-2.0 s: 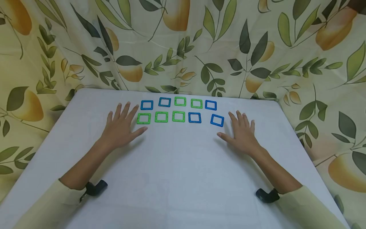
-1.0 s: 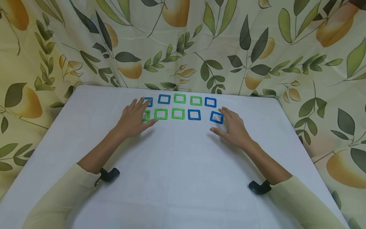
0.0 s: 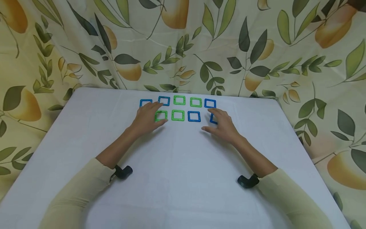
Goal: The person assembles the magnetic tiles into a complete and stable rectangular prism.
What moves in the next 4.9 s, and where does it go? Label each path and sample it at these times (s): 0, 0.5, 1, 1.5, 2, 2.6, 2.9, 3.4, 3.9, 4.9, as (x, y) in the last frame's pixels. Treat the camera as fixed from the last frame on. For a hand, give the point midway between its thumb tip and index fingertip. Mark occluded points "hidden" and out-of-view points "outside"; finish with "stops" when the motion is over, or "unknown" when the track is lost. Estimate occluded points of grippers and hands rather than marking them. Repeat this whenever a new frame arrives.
green square magnetic tile: (178, 115) (178, 115) (178, 115) (178, 115) (178, 115) (178, 116) (178, 117) (179, 118) (179, 122) (179, 125)
blue square magnetic tile: (194, 116) (194, 116) (194, 116) (194, 116) (194, 116) (194, 117) (192, 118) (191, 119) (192, 122) (192, 125)
left hand: (171, 112) (173, 111) (178, 112) (180, 113) (182, 114) (182, 115) (183, 116) (183, 117) (184, 121) (183, 124)
right hand: (211, 119) (209, 118) (206, 117) (203, 116) (202, 116) (202, 117) (201, 117) (200, 119) (201, 122) (199, 124)

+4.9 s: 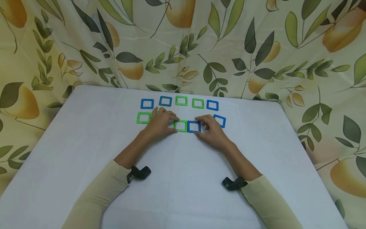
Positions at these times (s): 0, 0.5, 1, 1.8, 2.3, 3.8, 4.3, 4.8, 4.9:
left hand: (185, 126) (185, 125) (179, 119) (170, 117) (169, 119) (175, 119) (175, 119) (177, 119) (178, 119)

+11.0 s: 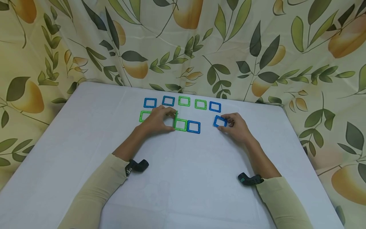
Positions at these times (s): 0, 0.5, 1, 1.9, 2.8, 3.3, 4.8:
blue square magnetic tile: (221, 122) (220, 121) (220, 122) (219, 124) (215, 125) (210, 125) (192, 126)
right hand: (227, 122) (226, 122) (226, 122) (230, 123) (227, 124) (222, 125) (204, 126)

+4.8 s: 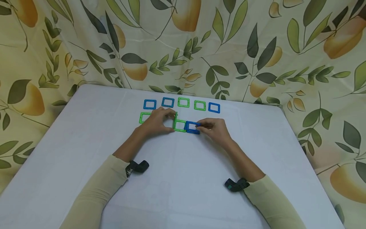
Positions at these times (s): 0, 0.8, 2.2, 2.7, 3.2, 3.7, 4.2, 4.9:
blue square magnetic tile: (192, 127) (186, 127) (182, 127) stops
right hand: (203, 126) (197, 126) (193, 127) (193, 127) (193, 127) (197, 126) (205, 118) (216, 110)

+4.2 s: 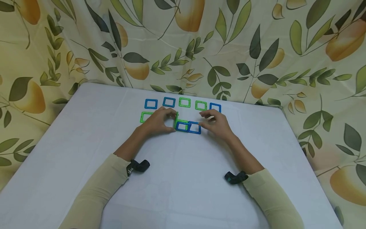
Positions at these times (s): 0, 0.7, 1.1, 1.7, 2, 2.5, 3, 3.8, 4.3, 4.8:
right hand: (206, 119) (217, 111) (221, 108) (224, 106) (225, 106) (224, 107) (225, 107) (227, 109) stops

